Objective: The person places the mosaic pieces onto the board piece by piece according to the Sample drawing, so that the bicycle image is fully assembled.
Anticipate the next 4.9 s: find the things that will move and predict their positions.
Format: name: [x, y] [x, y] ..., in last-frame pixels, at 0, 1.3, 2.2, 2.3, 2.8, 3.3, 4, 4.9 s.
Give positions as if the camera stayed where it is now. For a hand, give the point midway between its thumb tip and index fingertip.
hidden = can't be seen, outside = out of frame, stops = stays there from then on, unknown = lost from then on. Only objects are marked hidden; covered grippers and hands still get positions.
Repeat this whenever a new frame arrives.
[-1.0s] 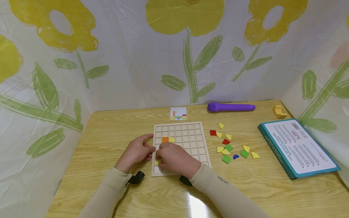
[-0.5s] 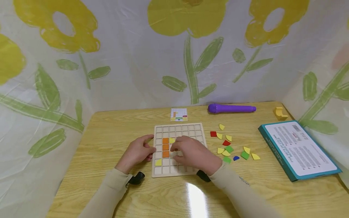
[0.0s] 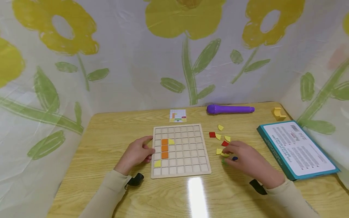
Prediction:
yellow quarter-circle tile: hidden [256, 157] [252, 157] [251, 156] [225, 151] [184, 154] [166, 161] [164, 162]
right hand: [218, 156] [246, 157] [246, 156] [245, 156] [219, 151] [180, 154] [161, 160] [160, 161]

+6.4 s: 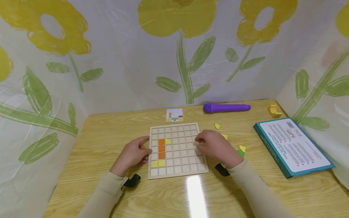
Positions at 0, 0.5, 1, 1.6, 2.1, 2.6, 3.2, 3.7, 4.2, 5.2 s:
yellow quarter-circle tile: [225, 137] [225, 137] [225, 137] [224, 137] [224, 136] [219, 137] [179, 153] [154, 169] stops
right hand: [192, 143] [212, 137] [219, 135] [218, 136] [219, 137] [213, 138] [175, 154] [154, 168] [153, 171] [161, 163]

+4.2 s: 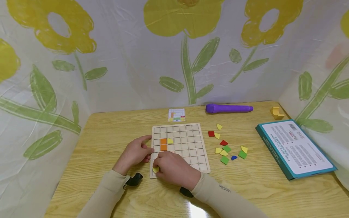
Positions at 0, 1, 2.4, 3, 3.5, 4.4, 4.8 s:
yellow quarter-circle tile: [218, 150] [218, 150] [217, 150] [216, 150] [207, 151] [165, 168] [164, 169]
right hand: [155, 170] [163, 163] [212, 150] [211, 151] [202, 152] [162, 167] [161, 168]

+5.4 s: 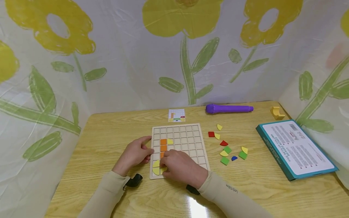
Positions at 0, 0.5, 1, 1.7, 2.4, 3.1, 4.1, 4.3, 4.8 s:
green square tile: [243, 155] [243, 155] [243, 155] [243, 155] [242, 156] [240, 155] [184, 155] [176, 158] [172, 161]
right hand: [161, 168] [162, 166] [194, 159] [235, 155] [236, 155] [234, 155] [179, 154] [171, 157] [167, 160]

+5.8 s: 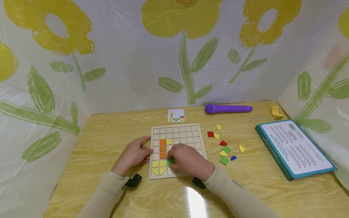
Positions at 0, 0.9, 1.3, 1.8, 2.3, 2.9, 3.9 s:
green square tile: [224, 160] [224, 160] [224, 160] [224, 160] [219, 160] [195, 157] [179, 161]
right hand: [166, 161] [204, 162] [218, 161] [219, 161] [215, 160] [191, 157] [176, 160]

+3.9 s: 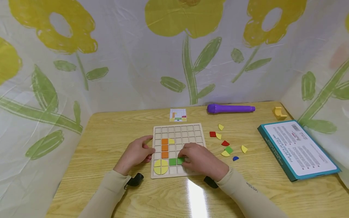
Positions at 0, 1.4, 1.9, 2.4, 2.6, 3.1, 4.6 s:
green square tile: [229, 150] [229, 150] [229, 150] [228, 149] [229, 148] [230, 148] [188, 159]
right hand: [178, 159] [211, 151] [223, 149] [223, 149] [223, 149] [223, 149] [184, 159]

